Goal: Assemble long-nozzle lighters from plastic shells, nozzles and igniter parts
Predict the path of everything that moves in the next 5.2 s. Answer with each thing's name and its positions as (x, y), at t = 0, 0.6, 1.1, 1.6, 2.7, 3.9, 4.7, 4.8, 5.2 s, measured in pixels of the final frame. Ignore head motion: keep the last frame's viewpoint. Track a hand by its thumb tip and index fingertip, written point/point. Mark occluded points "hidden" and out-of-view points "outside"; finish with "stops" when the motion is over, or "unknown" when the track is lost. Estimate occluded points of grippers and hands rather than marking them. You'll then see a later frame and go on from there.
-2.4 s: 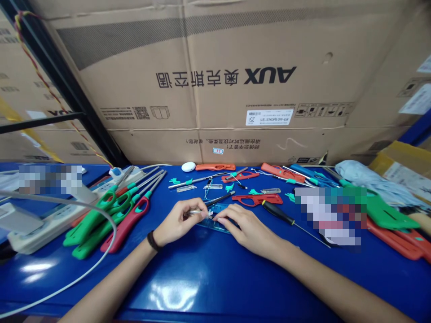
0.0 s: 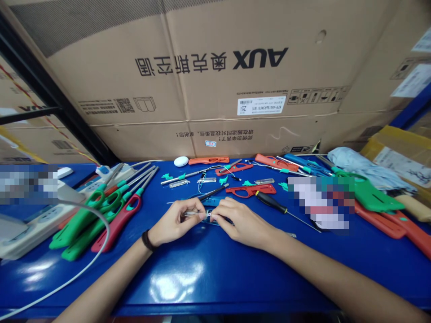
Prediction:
blue lighter body with long metal nozzle: (215, 223) (215, 223) (215, 223) (215, 223) (208, 216) (214, 228) (222, 231) stops
clear plastic fuel tank: (196, 214) (197, 216) (199, 212) (196, 213) (195, 210) (206, 225) (210, 227) (211, 227) (208, 225)
left hand: (206, 214)/(203, 220) (208, 215)/(205, 220) (204, 207)/(203, 214) (200, 216)/(204, 213) (192, 203)/(199, 201) (206, 235)/(211, 221) stops
right hand: (215, 217)/(212, 223) (215, 218)/(212, 224) (214, 213)/(212, 218) (215, 217)/(211, 218) (210, 228)/(198, 217) (205, 230)/(202, 225) (215, 221)/(207, 220) (220, 220)/(215, 219) (218, 234)/(219, 229)

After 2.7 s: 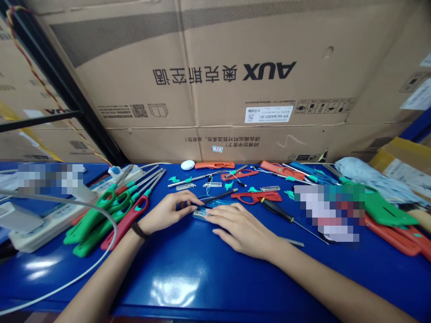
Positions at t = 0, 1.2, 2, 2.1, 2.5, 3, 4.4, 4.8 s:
blue lighter body with long metal nozzle: (214, 220) (220, 232) (229, 236) (233, 238) (231, 235) (231, 236) (227, 235) (226, 238)
clear plastic fuel tank: (201, 214) (212, 229) (216, 231) (217, 232) (214, 229) (214, 230) (216, 234) (217, 235)
left hand: (199, 206)/(205, 205) (211, 239)/(217, 225) (210, 242)/(217, 224) (210, 241)/(218, 223) (209, 241)/(216, 223) (209, 242)/(216, 223) (214, 247)/(215, 228) (214, 247)/(217, 227)
right hand: (216, 232)/(204, 220) (211, 234)/(208, 228) (221, 225)/(213, 224) (226, 225)/(221, 223) (223, 238)/(224, 234) (222, 240)/(225, 234) (217, 238)/(217, 235) (218, 238)/(219, 239)

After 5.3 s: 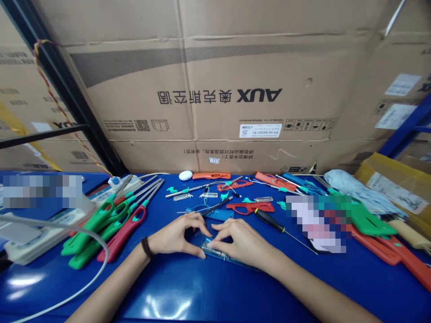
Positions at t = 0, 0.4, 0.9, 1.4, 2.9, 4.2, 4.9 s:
blue lighter body with long metal nozzle: (228, 255) (230, 251) (220, 246) (220, 245) (230, 251) (230, 251) (226, 251)
blue plastic cover shell: (220, 214) (220, 214) (220, 214) (220, 214) (215, 215) (234, 231) (222, 228)
left hand: (206, 260)/(210, 239) (202, 255)/(210, 234) (205, 256)/(211, 239) (205, 258)/(213, 239) (198, 218)/(202, 215) (220, 237)/(221, 221) (217, 234)/(219, 217)
right hand: (211, 243)/(208, 244) (218, 226)/(217, 227) (207, 251)/(208, 245) (205, 253)/(207, 248) (227, 222)/(227, 220) (269, 214)/(267, 219) (229, 250)/(222, 246)

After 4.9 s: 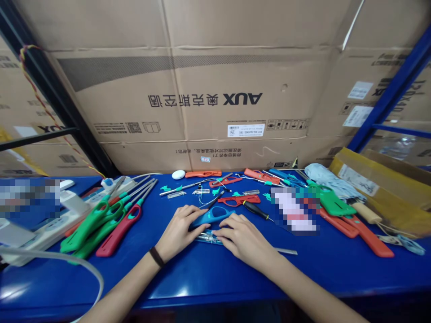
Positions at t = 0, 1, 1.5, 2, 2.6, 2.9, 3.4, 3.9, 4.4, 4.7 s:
blue lighter body with long metal nozzle: (217, 240) (223, 241) (225, 243) (223, 242) (218, 241) (221, 241) (219, 243) (220, 241) stops
blue plastic cover shell: (211, 216) (213, 216) (221, 231) (219, 234) (215, 235) (218, 235) (217, 237) (217, 235) stops
left hand: (209, 225)/(210, 210) (208, 225)/(210, 210) (212, 240)/(220, 226) (210, 245)/(218, 228) (197, 243)/(207, 226) (202, 244)/(210, 226) (200, 245)/(209, 229) (201, 244)/(208, 229) (201, 240)/(210, 227) (204, 239)/(209, 228)
right hand: (219, 237)/(213, 235) (235, 219)/(219, 213) (240, 244)/(231, 228) (242, 245)/(241, 242) (243, 246)/(243, 245) (248, 246)/(248, 246) (248, 248)/(246, 247) (247, 246)/(246, 245) (243, 248)/(232, 233) (239, 244)/(230, 234)

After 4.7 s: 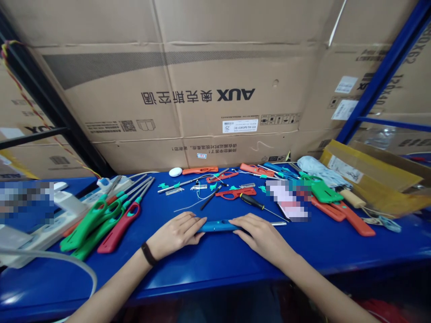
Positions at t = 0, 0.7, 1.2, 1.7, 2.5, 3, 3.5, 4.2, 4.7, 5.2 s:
blue lighter body with long metal nozzle: (218, 229) (221, 234) (221, 194) (219, 193) (217, 199) (216, 199) (218, 198) (208, 198) (221, 230) (214, 232)
blue plastic cover shell: (217, 224) (220, 230) (219, 195) (216, 194) (215, 200) (214, 200) (216, 199) (207, 197) (219, 228) (212, 231)
black and yellow screwdriver: (253, 201) (253, 201) (253, 201) (253, 201) (253, 201) (253, 201) (253, 201) (262, 176) (264, 160) (255, 168)
left hand: (203, 231)/(208, 220) (212, 241)/(211, 231) (222, 202)/(218, 210) (220, 201)/(218, 211) (221, 202)/(220, 214) (220, 205)/(216, 217) (217, 200)/(214, 209) (212, 197)/(206, 202) (210, 219)/(207, 216) (189, 184)/(188, 186)
right hand: (237, 233)/(228, 224) (238, 236)/(228, 229) (232, 183)/(231, 184) (232, 174)/(228, 178) (232, 178)/(229, 180) (230, 180)/(228, 181) (256, 165)/(244, 178) (259, 180)/(261, 176) (258, 165)/(267, 160) (253, 174)/(255, 166)

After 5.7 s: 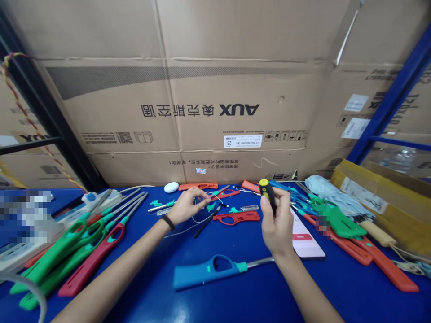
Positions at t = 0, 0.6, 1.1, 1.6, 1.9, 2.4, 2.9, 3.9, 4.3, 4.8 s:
blue lighter body with long metal nozzle: (207, 274) (207, 274) (207, 274) (207, 274) (207, 274) (207, 274) (207, 274) (207, 274) (198, 283) (212, 263)
blue plastic cover shell: (205, 271) (205, 271) (205, 271) (205, 271) (205, 271) (205, 271) (205, 271) (205, 271) (192, 282) (211, 260)
black and yellow screwdriver: (269, 196) (271, 194) (273, 194) (274, 194) (273, 194) (274, 194) (275, 193) (255, 199) (207, 278) (208, 225)
red plastic shell half: (224, 194) (229, 189) (227, 188) (226, 189) (226, 189) hidden hidden (211, 194) stops
left hand: (209, 199)/(208, 201) (227, 194)/(228, 193) (230, 193)/(231, 187) unknown
right hand: (264, 197)/(265, 191) (264, 196)/(265, 189) (263, 196)/(265, 189) (261, 195)/(263, 190) (260, 195)/(263, 191) (260, 195)/(263, 191) (263, 194)/(265, 190) (247, 201)/(248, 192) (206, 302)/(209, 270) (205, 231)/(208, 223)

